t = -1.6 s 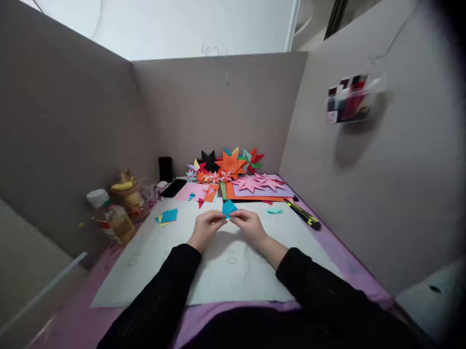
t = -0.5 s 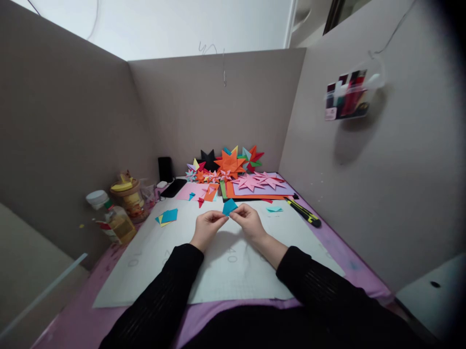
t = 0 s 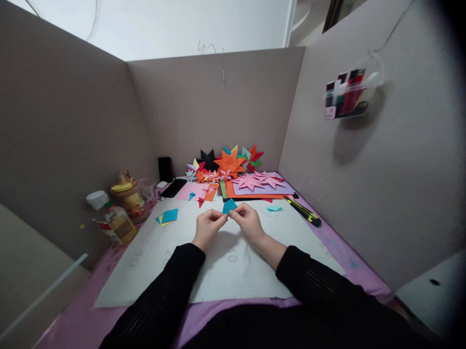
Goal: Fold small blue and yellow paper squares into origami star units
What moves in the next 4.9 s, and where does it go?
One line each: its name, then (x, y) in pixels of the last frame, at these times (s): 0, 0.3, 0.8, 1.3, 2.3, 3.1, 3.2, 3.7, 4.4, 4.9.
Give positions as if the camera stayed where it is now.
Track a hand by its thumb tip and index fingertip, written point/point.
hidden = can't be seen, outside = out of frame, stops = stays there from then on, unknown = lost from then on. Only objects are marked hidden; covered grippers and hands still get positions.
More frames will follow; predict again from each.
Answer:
right hand: (231, 212)/(235, 214) (233, 210)/(237, 213) (233, 211)/(238, 214) (231, 212)/(235, 214) (232, 211)/(236, 214) (231, 211)/(236, 215) (231, 211)/(236, 213) (238, 203)/(239, 205) (238, 204)/(239, 207) (233, 211)/(236, 213)

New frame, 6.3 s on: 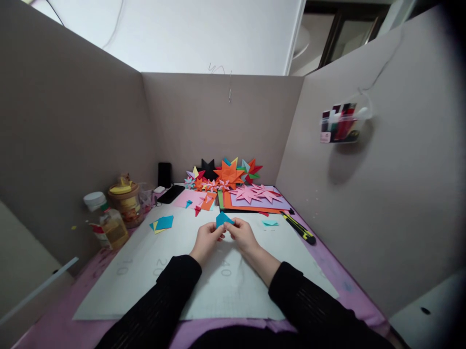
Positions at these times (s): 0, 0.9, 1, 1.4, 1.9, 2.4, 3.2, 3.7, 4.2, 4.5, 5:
small blue origami paper: (224, 221) (230, 218) (234, 213) (223, 226) (226, 225) (223, 229) (222, 224) (220, 220) stops
left hand: (225, 225)/(225, 231) (228, 228)/(227, 233) (228, 230)/(227, 234) (223, 226)/(219, 217) (219, 229)/(225, 222) (225, 240)/(229, 235) (222, 228)/(222, 231) (221, 224)/(221, 226) (222, 226)/(218, 229) stops
right hand: (226, 223)/(229, 228) (227, 225)/(231, 228) (233, 219)/(238, 223) (227, 232)/(228, 230) (230, 227)/(231, 224) (228, 231)/(227, 225) (228, 232)/(227, 230) (227, 228)/(227, 227) (225, 229)/(227, 228) (225, 228)/(229, 227) (227, 224)/(234, 220)

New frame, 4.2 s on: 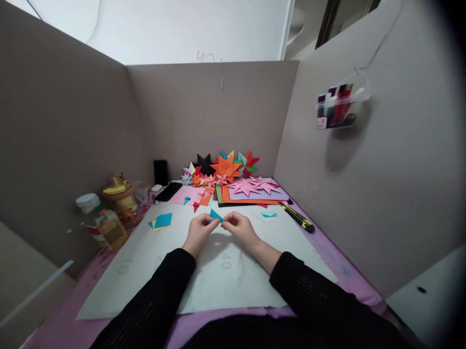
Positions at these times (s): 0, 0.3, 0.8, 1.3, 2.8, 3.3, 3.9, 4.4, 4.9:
small blue origami paper: (216, 215) (215, 215) (215, 216) (217, 216) (215, 214) (215, 215) (224, 209) (218, 217) (220, 217)
left hand: (219, 220)/(215, 224) (218, 219)/(214, 224) (217, 218)/(213, 223) (218, 220)/(215, 223) (217, 217)/(215, 222) (217, 217)/(213, 223) (207, 214)/(199, 215) (218, 218)/(215, 225) (219, 220)/(216, 215)
right hand: (223, 223)/(225, 223) (222, 222)/(226, 221) (224, 218)/(231, 214) (225, 219)/(225, 223) (227, 217)/(225, 221) (224, 218)/(224, 222) (232, 213)/(233, 219) (218, 228)/(221, 231) (222, 221)/(227, 225)

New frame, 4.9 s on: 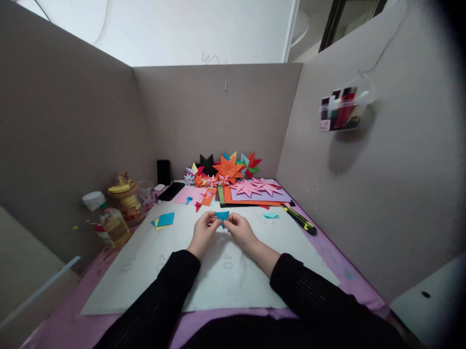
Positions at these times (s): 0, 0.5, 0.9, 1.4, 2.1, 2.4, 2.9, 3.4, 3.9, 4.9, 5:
small blue origami paper: (222, 217) (226, 217) (226, 217) (226, 218) (227, 219) (227, 219) (230, 220) (224, 216) (236, 212) (220, 223) (220, 224)
left hand: (222, 220)/(218, 215) (221, 221)/(222, 221) (222, 222)/(222, 221) (221, 221)/(220, 219) (221, 220)/(222, 219) (221, 220)/(223, 222) (223, 223)/(223, 229) (218, 218)/(218, 223) (220, 221)/(218, 218) (223, 225)/(222, 224) (221, 225)/(220, 225)
right hand: (224, 221)/(229, 226) (225, 222)/(228, 225) (226, 221)/(227, 218) (228, 219)/(229, 219) (226, 222)/(228, 221) (226, 220)/(228, 221) (225, 222)/(227, 223) (234, 212)/(234, 212) (233, 212)/(238, 219) (228, 224)/(225, 224) (228, 223)/(225, 219)

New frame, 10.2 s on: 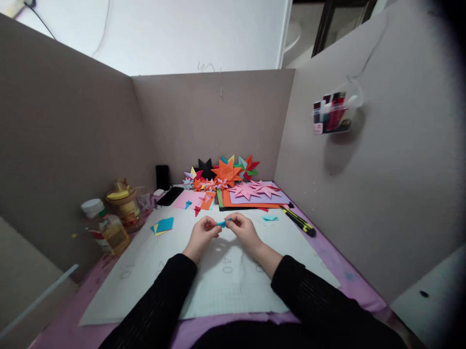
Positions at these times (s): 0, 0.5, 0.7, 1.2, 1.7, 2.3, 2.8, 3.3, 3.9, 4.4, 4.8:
right hand: (227, 221)/(227, 223) (223, 229)/(223, 223) (226, 225)/(225, 225) (226, 224)/(227, 219) (226, 225)/(227, 216) (225, 228)/(226, 218) (221, 229)/(223, 224) (222, 227)/(226, 231) stops

